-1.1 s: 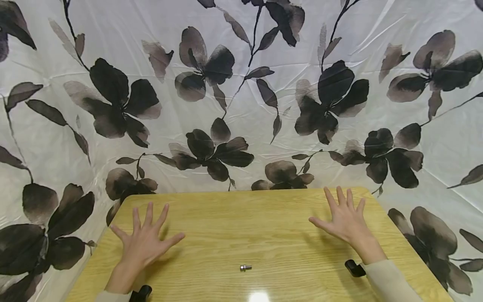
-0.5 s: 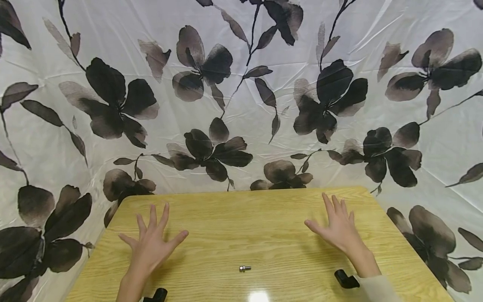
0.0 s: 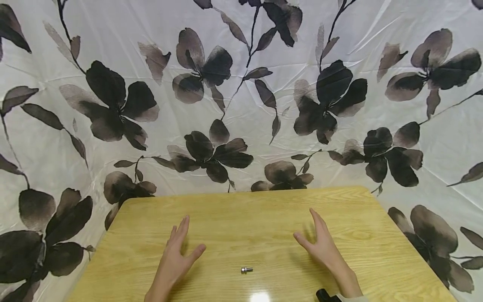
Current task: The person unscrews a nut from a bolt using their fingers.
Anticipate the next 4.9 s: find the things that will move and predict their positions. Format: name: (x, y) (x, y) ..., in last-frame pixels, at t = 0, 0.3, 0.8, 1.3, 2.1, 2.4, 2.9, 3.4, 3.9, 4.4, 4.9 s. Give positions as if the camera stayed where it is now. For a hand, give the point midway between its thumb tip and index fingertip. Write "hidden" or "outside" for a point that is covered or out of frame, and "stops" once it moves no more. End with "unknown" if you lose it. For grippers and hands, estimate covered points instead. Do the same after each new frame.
small silver bolt: (247, 270) (247, 270) (247, 270) (247, 270) (247, 270) (247, 271) (245, 266) (244, 245) (251, 228) (249, 231) (252, 227)
small silver hex nut: (245, 270) (245, 270) (245, 270) (245, 270) (245, 270) (246, 271) (243, 266) (243, 245) (249, 228) (248, 231) (251, 227)
left hand: (190, 228) (201, 234) (224, 247) (234, 256) (239, 269) (238, 269) (237, 265) (235, 246) (239, 230) stops
right hand: (295, 218) (286, 223) (270, 232) (253, 247) (244, 267) (243, 269) (242, 265) (241, 245) (248, 228) stops

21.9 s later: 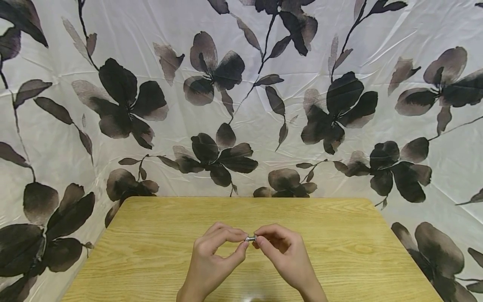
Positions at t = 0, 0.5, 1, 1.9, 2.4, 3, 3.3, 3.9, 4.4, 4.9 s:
right hand: (249, 236) (249, 241) (254, 230) (250, 236) (250, 237) (255, 228) (251, 232) (250, 236) (249, 238) (249, 233)

